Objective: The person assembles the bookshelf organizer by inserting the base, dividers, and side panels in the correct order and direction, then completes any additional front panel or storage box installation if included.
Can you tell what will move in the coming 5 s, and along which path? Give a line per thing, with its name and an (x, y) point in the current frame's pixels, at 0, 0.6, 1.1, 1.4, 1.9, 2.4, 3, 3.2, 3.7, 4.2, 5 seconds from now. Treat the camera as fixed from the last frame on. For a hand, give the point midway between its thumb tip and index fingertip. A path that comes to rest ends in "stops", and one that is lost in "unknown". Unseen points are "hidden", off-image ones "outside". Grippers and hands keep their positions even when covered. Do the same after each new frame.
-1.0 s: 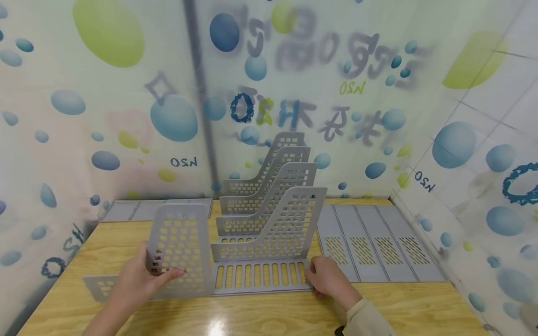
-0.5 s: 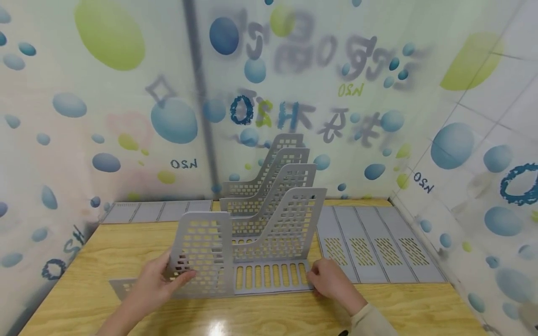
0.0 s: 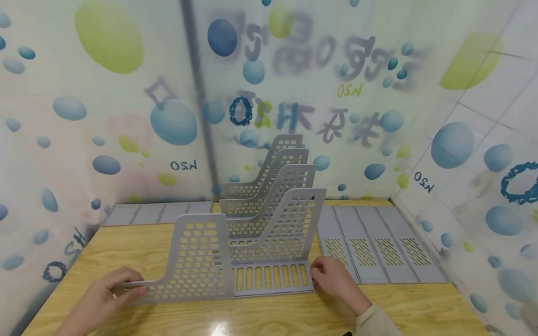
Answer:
gray perforated side panel: (193, 265) (237, 264) (286, 265) (288, 268) (285, 267) (286, 268) (258, 289) (245, 291) (237, 291) stops
gray organizer base with dividers: (272, 220) (272, 220) (272, 220) (272, 220) (272, 220) (269, 220) (261, 216) (252, 217) (247, 223) (244, 222) (248, 217)
left hand: (141, 288) (179, 284) (227, 284) (224, 279) (208, 252) (216, 259) (187, 232) (183, 224) (200, 214) (194, 213) (188, 214)
right hand: (307, 272) (307, 272) (306, 271) (307, 269) (320, 201) (317, 198) (341, 228) (331, 246) (322, 263) (353, 244) (354, 249)

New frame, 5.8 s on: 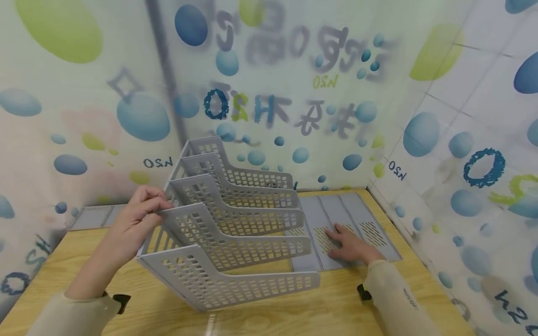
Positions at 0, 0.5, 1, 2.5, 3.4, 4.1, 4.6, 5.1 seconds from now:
gray perforated side panel: (212, 286) (208, 286) (212, 286) (224, 290) (188, 299) (176, 297) stops
gray organizer base with dividers: (223, 213) (219, 215) (221, 214) (227, 218) (202, 222) (197, 222) stops
wide gray vented back panel: (339, 230) (332, 242) (328, 244) (324, 249) (311, 248) (306, 245) stops
left hand: (161, 212) (161, 213) (161, 214) (182, 213) (146, 216) (132, 215) stops
right hand: (322, 242) (333, 249) (328, 251) (346, 237) (312, 249) (281, 307) (274, 308) (275, 273)

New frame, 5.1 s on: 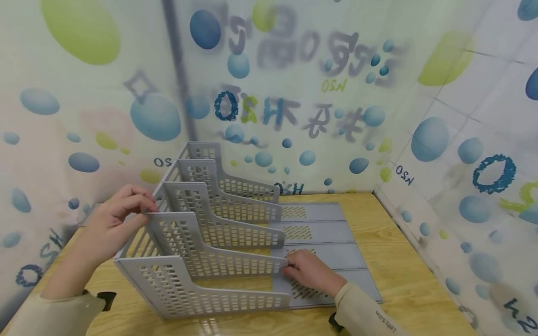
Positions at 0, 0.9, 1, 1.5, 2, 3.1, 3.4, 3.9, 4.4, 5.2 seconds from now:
gray perforated side panel: (185, 294) (187, 295) (187, 296) (188, 296) (190, 309) (186, 305) stops
gray organizer base with dividers: (208, 221) (209, 221) (210, 222) (210, 222) (210, 230) stops
left hand: (147, 213) (155, 211) (155, 213) (155, 212) (155, 210) (163, 196) stops
right hand: (282, 274) (282, 257) (280, 246) (281, 242) (283, 234) unknown

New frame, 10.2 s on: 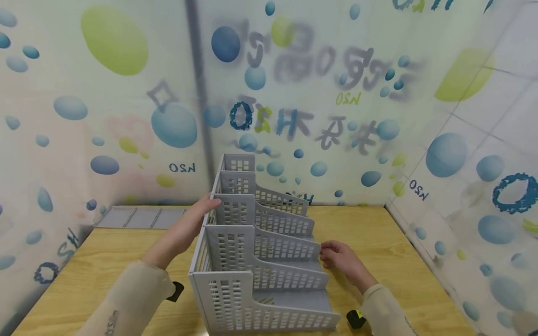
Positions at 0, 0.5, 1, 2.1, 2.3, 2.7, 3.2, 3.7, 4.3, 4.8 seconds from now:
gray perforated side panel: (248, 308) (232, 308) (270, 295) (335, 269) (337, 261) (343, 257) (341, 261) (338, 258) stops
gray organizer base with dividers: (256, 243) (249, 241) (266, 231) (287, 235) (283, 236) (275, 246) stops
wide gray vented back panel: (290, 280) (287, 273) (329, 240) (319, 196) (308, 195) (280, 197) stops
right hand: (317, 250) (312, 257) (344, 216) (348, 178) (338, 170) (319, 167) (314, 178) (318, 179) (312, 180) (319, 180)

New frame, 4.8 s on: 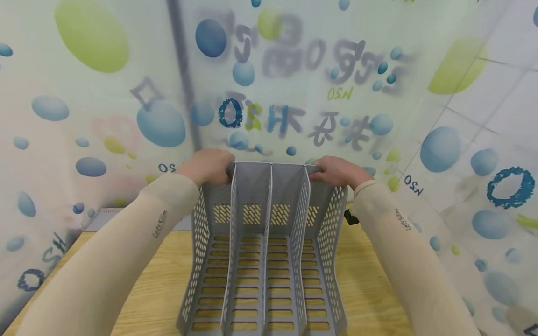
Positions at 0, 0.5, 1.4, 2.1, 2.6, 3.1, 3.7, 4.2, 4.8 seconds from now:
gray perforated side panel: (335, 257) (334, 261) (334, 261) (335, 257) (339, 260) (357, 275) (351, 283) (333, 292) (298, 303)
gray organizer base with dividers: (266, 247) (267, 249) (267, 249) (266, 248) (269, 249) (302, 239) (312, 236) (302, 236) (280, 242)
wide gray vented back panel: (269, 199) (269, 200) (269, 201) (269, 200) (277, 201) (327, 200) (356, 201) (355, 211) (338, 222)
narrow gray front panel: (113, 218) (113, 218) (113, 218) (113, 218) (113, 218) (134, 225) (171, 254) (175, 277) (181, 275)
left hand: (224, 176) (246, 164) (249, 180) (181, 146) (173, 225) (182, 238) (184, 295) (177, 268) (187, 263)

